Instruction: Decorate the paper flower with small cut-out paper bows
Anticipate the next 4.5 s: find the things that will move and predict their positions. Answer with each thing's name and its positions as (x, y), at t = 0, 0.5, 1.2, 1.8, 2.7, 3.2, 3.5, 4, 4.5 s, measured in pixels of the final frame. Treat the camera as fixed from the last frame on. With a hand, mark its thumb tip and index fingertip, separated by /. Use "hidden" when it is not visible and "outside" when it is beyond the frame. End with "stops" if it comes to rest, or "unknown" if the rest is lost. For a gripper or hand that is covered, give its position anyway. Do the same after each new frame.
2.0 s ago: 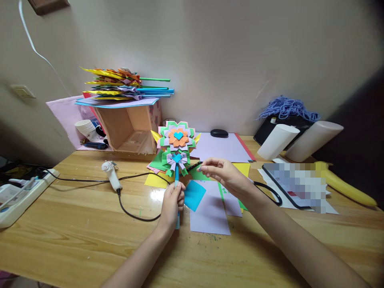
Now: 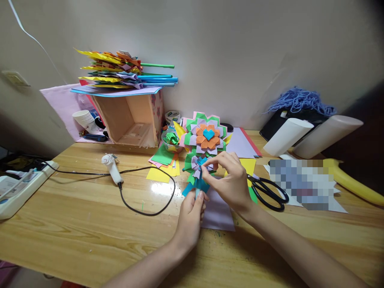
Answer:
layered paper flower wand with blue stick: (205, 152) (206, 152) (170, 140) (172, 141) (178, 142) (181, 142) (201, 145) (208, 147) (208, 146)
tiny cut-out paper bow: hidden hidden (210, 175) (205, 175) (192, 180) (196, 174) (203, 170) (206, 167) (205, 166)
left hand: (203, 192)/(204, 204) (203, 192)/(204, 204) (181, 173)/(181, 183) (180, 174)/(181, 184) (191, 178)/(190, 183) (193, 180)/(191, 184) (201, 187)/(200, 187) (205, 190)/(204, 190) (206, 190)/(205, 191)
right hand: (205, 167)/(205, 168) (206, 166)/(205, 169) (212, 174)/(212, 175) (211, 175)/(209, 176) (196, 182)/(196, 182) (201, 173)/(201, 174) (209, 170)/(206, 172) (212, 167)/(210, 170) (212, 166)/(210, 169)

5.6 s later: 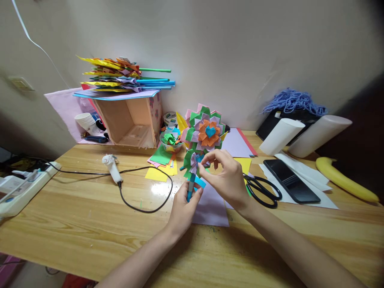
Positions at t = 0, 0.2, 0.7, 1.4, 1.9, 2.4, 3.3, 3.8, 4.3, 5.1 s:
layered paper flower wand with blue stick: (203, 147) (202, 147) (197, 145) (179, 137) (212, 116) (254, 99) (247, 119) (220, 125) (215, 127) (227, 123)
tiny cut-out paper bow: (200, 165) (200, 163) (192, 162) hidden hidden hidden hidden hidden hidden hidden
left hand: (201, 188)/(200, 189) (201, 187)/(199, 188) (196, 182)/(198, 191) (186, 175)/(189, 186) (206, 149)/(204, 164) (238, 134)/(237, 129) (126, 202)/(135, 189) (224, 138)/(224, 133) (225, 133)/(224, 135) (248, 127)/(239, 125)
right hand: (204, 164)/(204, 165) (204, 163)/(205, 164) (200, 167)/(194, 163) (198, 176)/(206, 187) (199, 168)/(192, 173) (248, 164)/(242, 169) (244, 161)/(244, 166) (234, 180)/(237, 186) (236, 182)/(240, 187) (241, 182)/(244, 187)

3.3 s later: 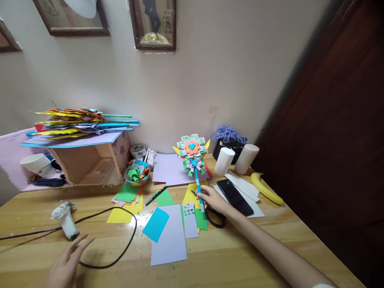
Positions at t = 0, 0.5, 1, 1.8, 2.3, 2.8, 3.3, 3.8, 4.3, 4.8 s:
layered paper flower wand with blue stick: (193, 158) (171, 168) (168, 169) (176, 164) (173, 169) (174, 161) (173, 165) stops
black marker pen with green end: (157, 195) (157, 195) (157, 195) (157, 195) (157, 195) (157, 195) (157, 195) (157, 195) (157, 196) (189, 208)
black scissors: (211, 214) (211, 214) (211, 214) (211, 214) (211, 214) (211, 214) (211, 214) (208, 205) (208, 200) (212, 200)
left hand: (81, 263)/(93, 243) (168, 184)/(168, 179) (168, 180)/(168, 181) (183, 174)/(178, 173) (157, 166)/(156, 172) (125, 211)/(131, 209) (139, 219)/(143, 219) (156, 223)/(151, 210) (152, 200)/(149, 202) (180, 221)/(178, 228)
right hand: (195, 193)/(198, 195) (183, 216)/(186, 221) (186, 217)/(189, 221) (190, 215)/(193, 219) (191, 214)/(190, 217) (198, 183)/(195, 185) (198, 171)/(195, 170) (216, 213)/(218, 212) (213, 209)/(210, 206) (199, 243)/(193, 219)

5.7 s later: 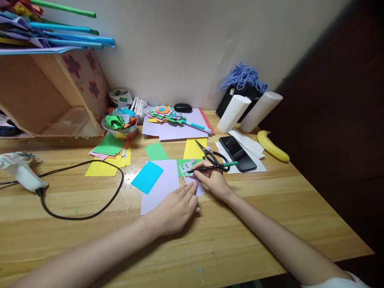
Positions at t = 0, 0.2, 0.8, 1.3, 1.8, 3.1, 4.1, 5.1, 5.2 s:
black marker pen with green end: (212, 167) (208, 173) (215, 175) (214, 176) (214, 175) (211, 164) stops
left hand: (198, 210)/(195, 198) (197, 211)/(192, 206) stops
right hand: (195, 172)/(193, 170) (191, 180)/(188, 179) (194, 182)/(194, 180) (193, 182)/(192, 181) (193, 183)/(192, 182) (191, 176)/(192, 176) stops

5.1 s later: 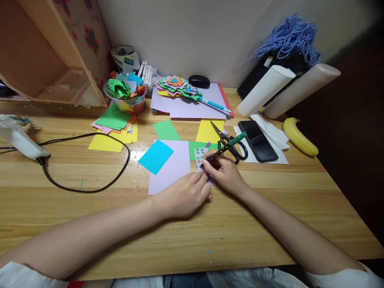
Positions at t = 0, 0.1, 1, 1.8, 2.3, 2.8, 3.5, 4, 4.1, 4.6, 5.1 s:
black marker pen with green end: (223, 149) (223, 149) (224, 150) (226, 150) (238, 147) (235, 157) stops
right hand: (204, 162)/(205, 163) (204, 161)/(205, 163) (204, 162)/(205, 163) (204, 161)/(204, 162) (212, 155)/(211, 156) (202, 156)/(209, 159) (204, 155)/(213, 167) (206, 155)/(215, 167) (206, 155)/(216, 167) (206, 156)/(217, 168) (204, 157)/(214, 168)

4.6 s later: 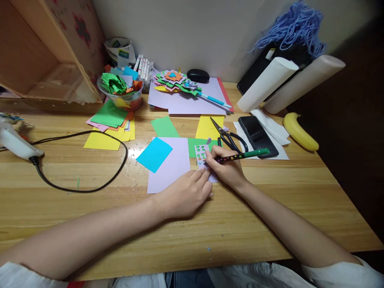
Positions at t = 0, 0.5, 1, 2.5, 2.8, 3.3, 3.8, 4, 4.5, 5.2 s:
black marker pen with green end: (236, 157) (237, 157) (237, 157) (238, 155) (237, 155) (242, 153) (238, 149) (240, 155) (241, 161) (238, 157)
right hand: (205, 153)/(217, 165) (204, 154)/(214, 165) (205, 153)/(215, 165) (207, 152)/(217, 163) (206, 152)/(217, 164) (211, 154)/(210, 152) (211, 160)/(210, 157) (212, 163)/(211, 160) (211, 165)/(210, 163) (211, 165)/(209, 164)

